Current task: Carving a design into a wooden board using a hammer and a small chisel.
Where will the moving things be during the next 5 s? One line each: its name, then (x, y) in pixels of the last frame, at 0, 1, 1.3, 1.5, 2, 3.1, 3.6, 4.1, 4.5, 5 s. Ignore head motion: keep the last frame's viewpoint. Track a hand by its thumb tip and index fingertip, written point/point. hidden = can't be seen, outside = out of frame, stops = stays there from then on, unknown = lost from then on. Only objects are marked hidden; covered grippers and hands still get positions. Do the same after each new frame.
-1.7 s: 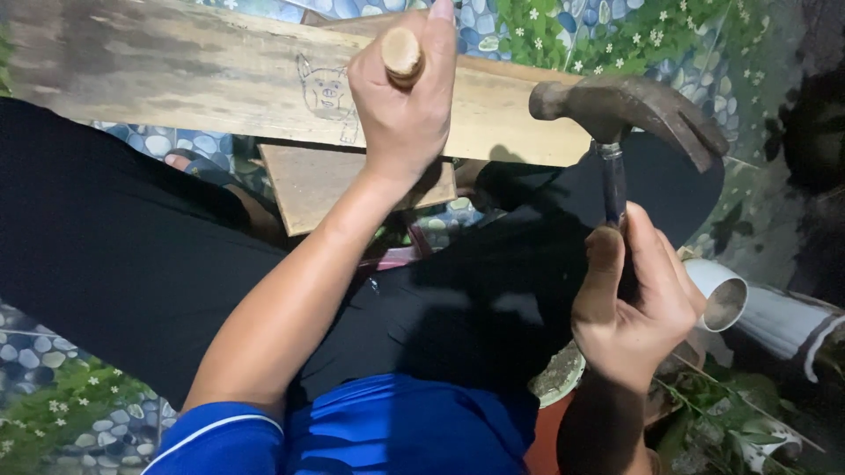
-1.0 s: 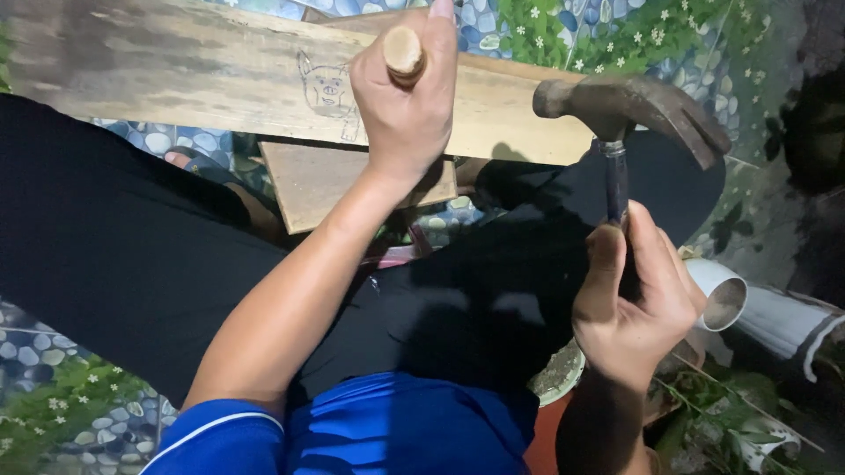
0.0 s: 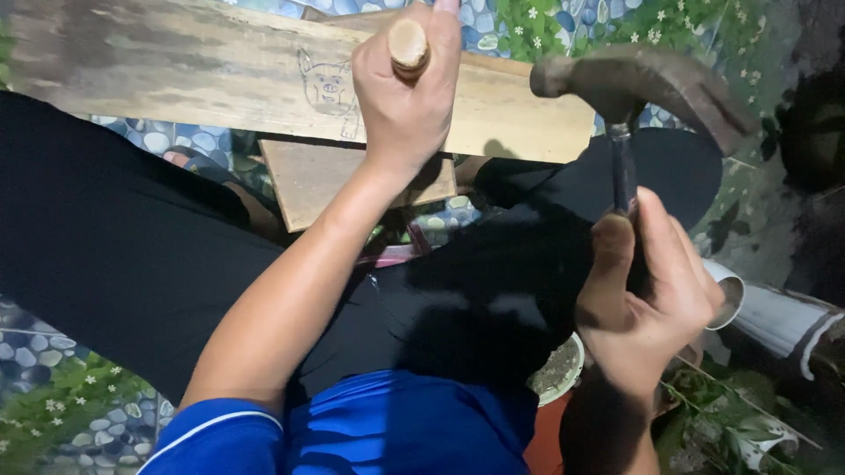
claw hammer with dark handle: (622, 148) (635, 143) (651, 137) (621, 140) (618, 134) (612, 160) (604, 164) (626, 137) (596, 178) (631, 168)
small wooden-handled chisel: (408, 62) (401, 76) (395, 74) (402, 72) (411, 76) (392, 55) (394, 57) (414, 75) (437, 74) (404, 45)
left hand: (452, 15)/(436, 78) (440, 31)/(430, 90) (438, 31)/(426, 89) (445, 29)/(431, 88) (454, 36)/(443, 89) (435, 17)/(421, 76) (436, 22)/(420, 79) (449, 25)/(441, 80) (484, 48)/(483, 33) (445, 9)/(440, 49)
right hand: (609, 213)/(614, 185) (620, 202)/(616, 191) (633, 205)/(623, 196) (607, 203)/(607, 185) (611, 194)/(629, 164) (606, 222)/(611, 195) (600, 221)/(605, 194) (615, 197)/(622, 173) (609, 213)/(616, 180) (623, 234)/(626, 207)

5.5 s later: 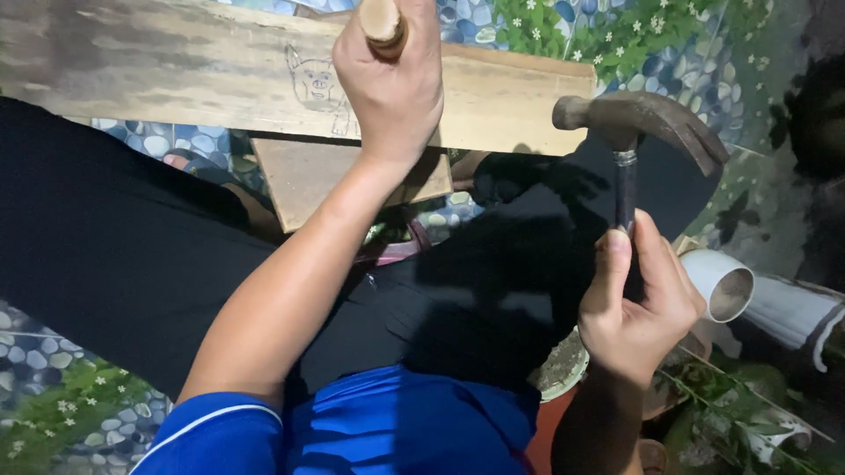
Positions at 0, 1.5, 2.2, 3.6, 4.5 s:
claw hammer with dark handle: (626, 172) (521, 81) (606, 168) (603, 161) (601, 160)
small wooden-handled chisel: (385, 40) (412, 53) (385, 34) (378, 69) (357, 80)
left hand: (421, 0)/(417, 52) (451, 34)/(446, 21) (426, 2)/(411, 54) (404, 21)/(419, 35) (364, 25)/(387, 56)
right hand: (616, 235)/(622, 207) (565, 157)/(562, 119) (599, 232)/(604, 201) (593, 223)/(596, 192) (591, 219)/(595, 189)

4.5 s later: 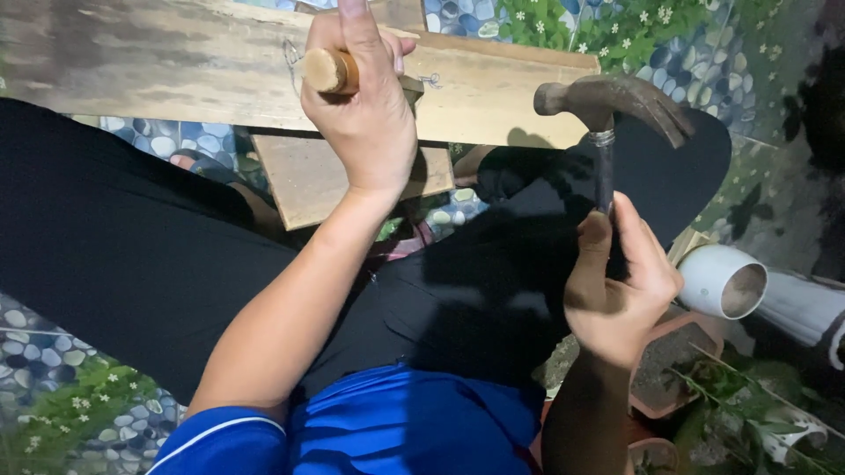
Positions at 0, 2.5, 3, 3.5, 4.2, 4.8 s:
claw hammer with dark handle: (603, 153) hidden hidden (507, 218) (513, 239) (513, 244)
small wooden-handled chisel: (354, 75) (438, 72) (392, 120) (330, 185) (350, 56) (384, 43)
left hand: (360, 19)/(384, 51) (464, 38)/(458, 78) unknown

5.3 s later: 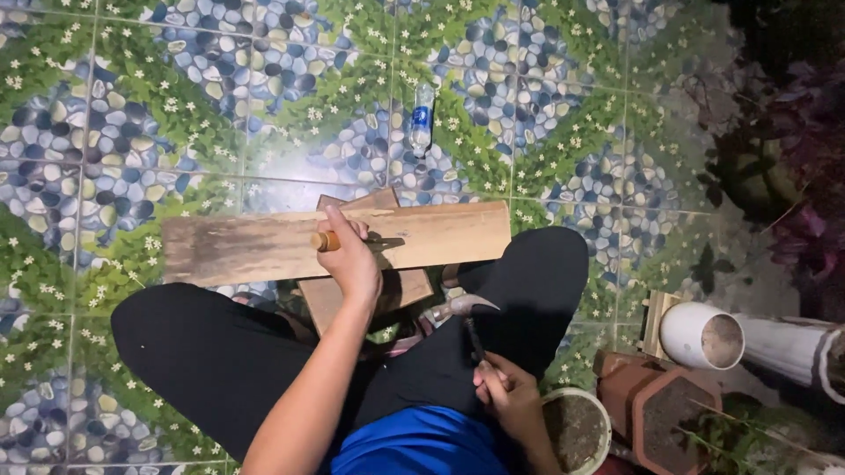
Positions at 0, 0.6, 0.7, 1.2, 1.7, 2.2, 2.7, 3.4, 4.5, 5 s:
claw hammer with dark handle: (473, 332) (471, 335) (471, 335) (471, 336) (475, 335) (460, 291) (411, 267) (483, 280) (507, 288) (482, 296)
small wooden-handled chisel: (345, 240) (347, 238) (348, 239) (350, 245) (353, 243) (368, 239) (378, 244) (344, 230) (345, 234) (354, 232)
left hand: (330, 211)/(346, 229) (334, 210)/(352, 226) (334, 211)/(351, 227) (339, 217)/(352, 237) (349, 215)/(362, 232) (380, 212)/(384, 236) (389, 205)/(395, 241) (348, 195)/(363, 224) (344, 203)/(359, 223) (362, 203)/(371, 224)
right hand: (484, 368)/(477, 357) (484, 371)/(475, 356) (483, 372)/(471, 369) (484, 374)/(475, 361) (484, 374)/(478, 359) (469, 309)/(466, 286) (434, 294)/(429, 267) (494, 312)/(495, 295) (517, 329)/(521, 308) (491, 335)/(500, 314)

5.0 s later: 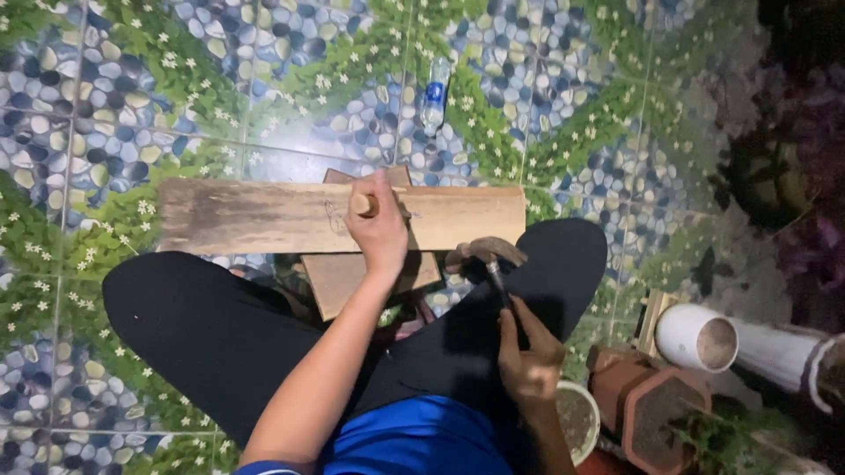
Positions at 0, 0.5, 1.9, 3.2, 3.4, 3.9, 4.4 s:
claw hammer with dark handle: (498, 278) (504, 250) (482, 275) (476, 289) (476, 288) (477, 289) (497, 272)
small wooden-handled chisel: (371, 207) (395, 205) (385, 220) (348, 225) (348, 228) (373, 227) (379, 209)
left hand: (382, 178)/(389, 201) (411, 177)/(408, 207) (404, 190)/(408, 219) (328, 193)/(352, 213) (326, 195)/(352, 212) (392, 203)/(398, 214) (401, 176)/(405, 206)
right hand: (506, 318)/(515, 297) (513, 296)/(519, 267) (484, 319)/(491, 301) (479, 329)/(478, 308) (478, 327)/(478, 307) (478, 328)/(481, 306) (500, 312)/(502, 295)

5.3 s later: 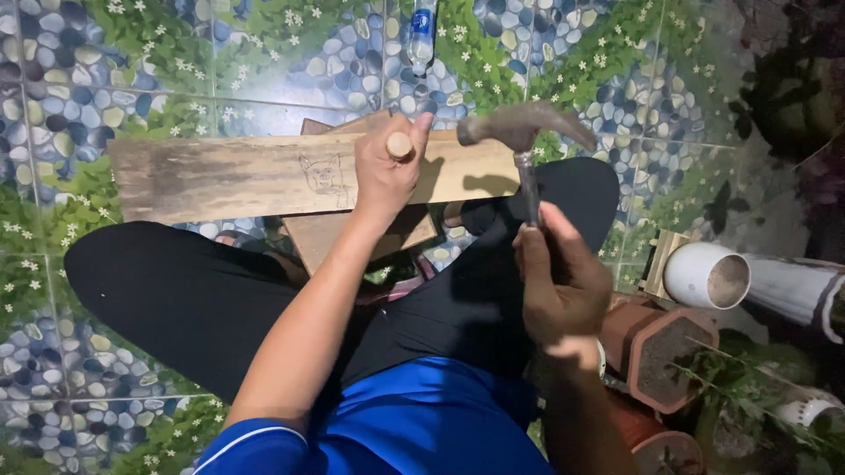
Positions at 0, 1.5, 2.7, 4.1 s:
claw hammer with dark handle: (527, 175) (511, 242) (507, 237) (506, 234)
small wooden-handled chisel: (401, 149) (331, 138) (351, 139) (369, 145)
left hand: (427, 117)/(408, 156) (345, 100)/(356, 136) (373, 105)/(376, 141) (396, 114)/(383, 153)
right hand: (530, 232)/(538, 200) (515, 282)/(517, 260) (511, 277)/(514, 254) (511, 275)/(514, 252)

